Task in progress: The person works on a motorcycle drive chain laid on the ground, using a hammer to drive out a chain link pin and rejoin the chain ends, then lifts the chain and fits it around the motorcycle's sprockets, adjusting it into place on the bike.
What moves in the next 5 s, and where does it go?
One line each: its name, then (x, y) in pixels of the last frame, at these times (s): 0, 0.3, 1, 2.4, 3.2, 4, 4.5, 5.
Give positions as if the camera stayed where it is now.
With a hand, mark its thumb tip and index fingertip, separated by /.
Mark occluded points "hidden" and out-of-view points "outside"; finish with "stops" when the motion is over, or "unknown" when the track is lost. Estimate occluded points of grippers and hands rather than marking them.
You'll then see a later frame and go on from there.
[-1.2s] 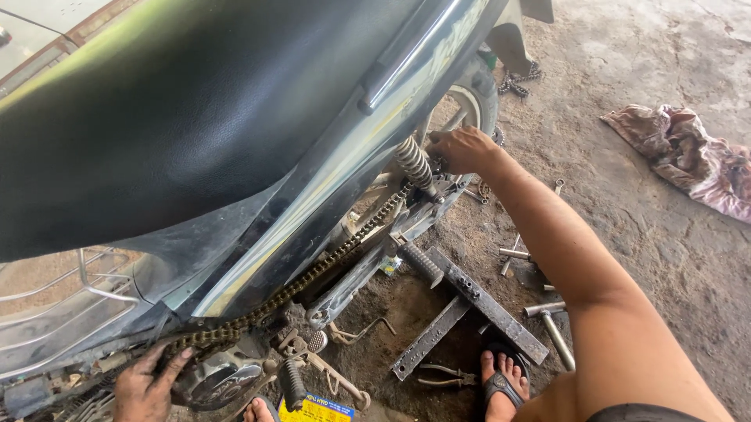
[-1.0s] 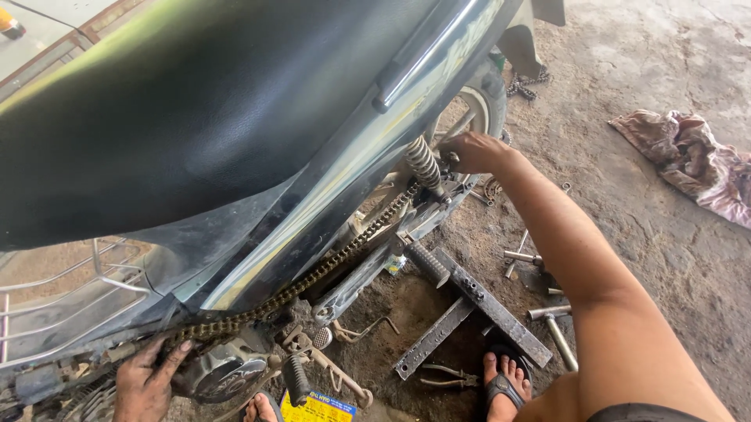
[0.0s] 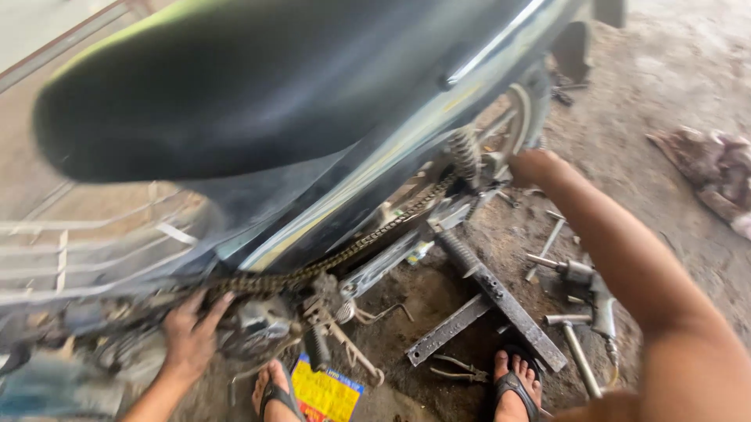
motorcycle drive chain: (340, 254) (337, 249) (346, 251) (369, 233) (371, 229) (365, 217) (359, 221) (369, 212)
left hand: (226, 301)/(223, 291) (227, 278)/(226, 261) (242, 313)/(234, 298) (341, 268)/(350, 266) (296, 281)/(297, 265) (278, 284)/(273, 276) (278, 279)/(265, 275) (401, 317)/(390, 310)
right hand: (509, 184)/(508, 175) (482, 286)/(494, 275) (352, 247)/(339, 244) (327, 283)/(325, 266) (344, 253)/(338, 250) (328, 249)/(319, 240) (341, 291)/(329, 298) (366, 282)/(359, 268)

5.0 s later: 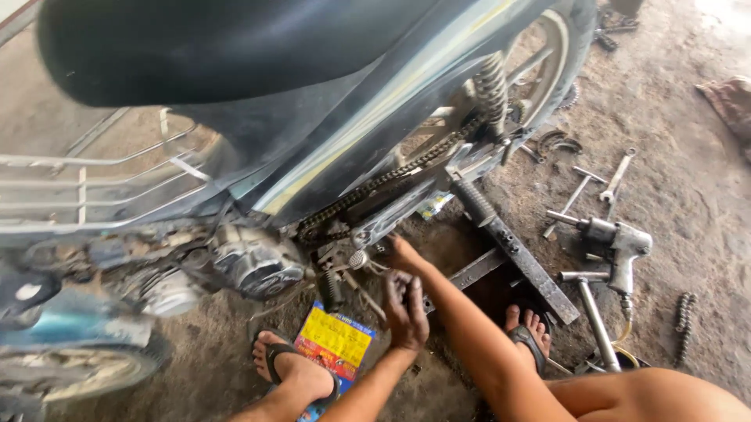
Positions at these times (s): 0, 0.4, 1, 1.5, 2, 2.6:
motorcycle drive chain: (387, 178) (370, 191) (365, 183) (377, 183) (380, 184) (372, 196)
left hand: (412, 281)/(401, 273) (394, 250)/(381, 243) (380, 231)/(377, 226) (408, 225)/(400, 219) (426, 227)/(411, 223) (436, 226)/(412, 229)
right hand: (381, 247)/(374, 234) (401, 241)/(401, 238) (448, 211)/(444, 195) (410, 373)/(408, 353) (417, 350)/(412, 346) (456, 207)/(453, 210)

